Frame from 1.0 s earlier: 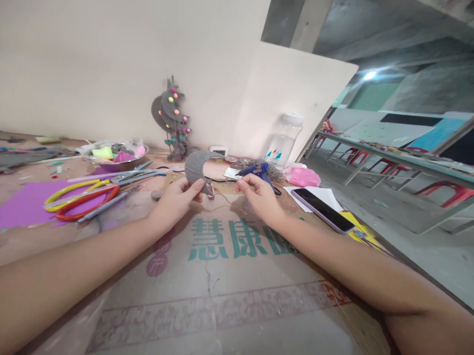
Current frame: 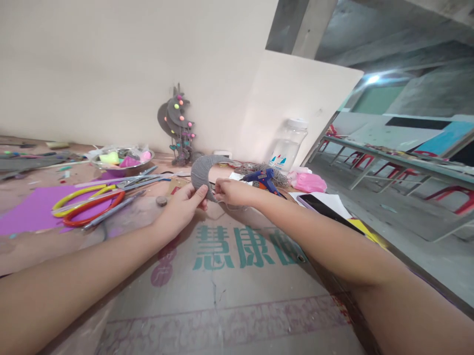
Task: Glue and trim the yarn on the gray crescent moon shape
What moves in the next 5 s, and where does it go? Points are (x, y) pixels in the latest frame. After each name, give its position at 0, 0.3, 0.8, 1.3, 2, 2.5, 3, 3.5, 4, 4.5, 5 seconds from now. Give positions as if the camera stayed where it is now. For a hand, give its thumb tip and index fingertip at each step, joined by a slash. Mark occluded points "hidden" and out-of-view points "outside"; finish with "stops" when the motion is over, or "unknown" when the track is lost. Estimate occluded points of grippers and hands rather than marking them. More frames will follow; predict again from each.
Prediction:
gray yarn-wrapped crescent moon: (200, 171) (199, 171) (193, 171) (198, 175) (202, 180) (203, 180) (198, 176) (206, 178) (206, 179) (205, 179) (203, 175)
small pink thread snips: (214, 186) (226, 180) (232, 205) (227, 203) (231, 205) (232, 206) (236, 196) (234, 204) (235, 206) (235, 206) (222, 197)
left hand: (212, 185)/(207, 200) (212, 184)/(206, 199) (210, 184)/(205, 194) (213, 186)/(208, 196) (214, 188)/(211, 199) (214, 189)/(211, 200) (214, 186)/(208, 198) (221, 191)/(212, 203) (219, 192)/(212, 202) stops
right hand: (214, 196)/(216, 192) (235, 188)/(228, 185) (238, 210)/(231, 207) (233, 208)/(227, 206) (233, 210)/(226, 202) (234, 210)/(225, 202) (241, 203)/(234, 186) (238, 206)/(233, 200) unknown

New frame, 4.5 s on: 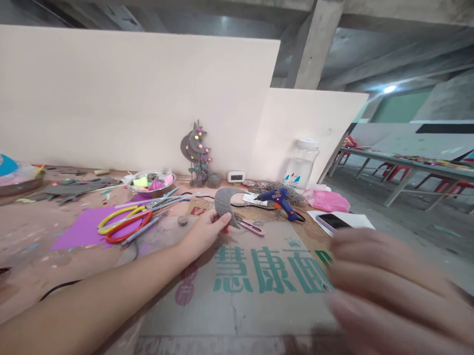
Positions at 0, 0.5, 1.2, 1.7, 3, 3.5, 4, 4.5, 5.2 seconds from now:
small pink thread snips: (251, 228) (238, 217) (239, 215) (241, 220) (241, 217) (240, 217) hidden hidden hidden

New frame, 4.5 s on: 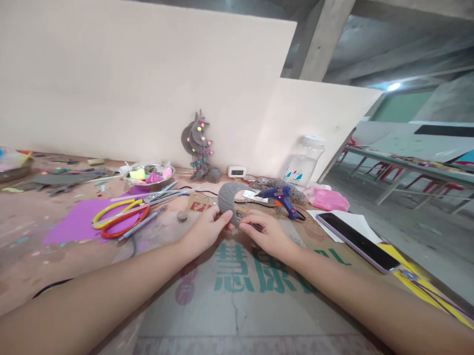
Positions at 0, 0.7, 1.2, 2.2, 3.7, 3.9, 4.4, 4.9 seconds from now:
small pink thread snips: hidden hidden hidden hidden (250, 198) (252, 202) (244, 218) (242, 222)
left hand: (237, 210)/(231, 221) (235, 209)/(230, 218) (236, 210)/(230, 220) (237, 209)/(231, 219) (229, 204)/(226, 214) stops
right hand: (240, 223)/(239, 232) (239, 227)/(237, 224) (240, 225)/(237, 228) (244, 220)/(241, 223) (257, 203)/(253, 198) (255, 209)/(250, 202) (248, 225)/(242, 214) (245, 228)/(241, 217)

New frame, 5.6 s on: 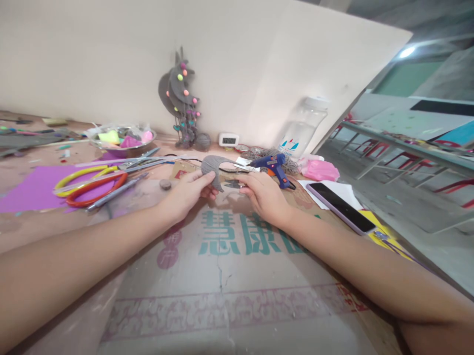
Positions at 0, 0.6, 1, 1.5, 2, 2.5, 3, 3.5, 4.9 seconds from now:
gray yarn-wrapped crescent moon: (210, 166) (209, 166) (209, 165) (210, 166) (210, 165) (213, 164) (214, 165) (213, 165) (235, 178)
small pink thread snips: (236, 183) (232, 189) (232, 190) (234, 185) (234, 187) (231, 191) (230, 193) (237, 183) hidden
left hand: (218, 173)/(217, 183) (216, 172)/(216, 183) (217, 172)/(216, 183) (218, 172)/(216, 183) (216, 170)/(217, 182) (220, 171)/(212, 188) (220, 173)/(217, 187) (219, 172)/(213, 187) (230, 189)/(225, 206)
right hand: (240, 190)/(234, 181) (235, 194)/(232, 185) (235, 194)/(232, 186) (237, 192)/(232, 182) (237, 193)/(233, 185) (234, 196)/(230, 187) (234, 197)/(230, 190) (242, 188)/(233, 179) (242, 178)/(246, 198)

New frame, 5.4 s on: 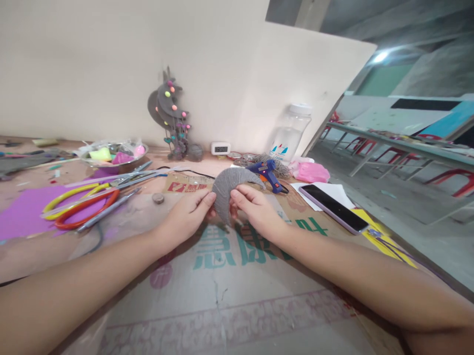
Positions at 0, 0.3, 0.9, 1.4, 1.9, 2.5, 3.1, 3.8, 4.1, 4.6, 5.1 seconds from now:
gray yarn-wrapped crescent moon: (223, 187) (222, 187) (217, 185) (212, 187) (203, 176) (203, 176) (203, 180) (203, 180) (204, 180) stops
small pink thread snips: hidden hidden hidden hidden (225, 196) (244, 169) (222, 205) stops
left hand: (218, 194)/(216, 211) (223, 198)/(218, 206) (216, 191)/(212, 204) (219, 193)/(215, 203) (209, 182)/(206, 195) (211, 184)/(207, 196) (210, 186)/(207, 196) (211, 187)/(208, 197) (212, 188)/(210, 196) (212, 188)/(208, 200) (211, 188)/(206, 206)
right hand: (229, 191)/(234, 206) (223, 197)/(232, 209) (225, 195)/(227, 202) (222, 198)/(226, 208) (227, 197)/(223, 190) (250, 174)/(244, 175) (227, 205)/(221, 197) (226, 207)/(220, 199) (227, 205)/(221, 199) (228, 203)/(222, 197) (225, 208)/(223, 199)

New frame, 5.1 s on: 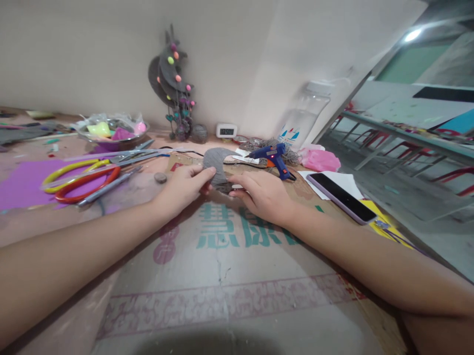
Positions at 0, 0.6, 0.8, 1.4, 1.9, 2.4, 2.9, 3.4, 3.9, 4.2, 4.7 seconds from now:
small pink thread snips: (230, 186) (229, 188) (228, 188) (230, 186) (228, 188) (227, 189) (230, 188) (238, 174) stops
right hand: (231, 191)/(229, 182) (231, 191)/(230, 184) (231, 191)/(229, 184) (232, 190)/(231, 181) (231, 191)/(229, 184) (231, 192)/(230, 186) (232, 190)/(230, 183) (241, 178)/(237, 170) (236, 182)/(233, 175) (237, 182)/(233, 177) (238, 181)/(234, 172)

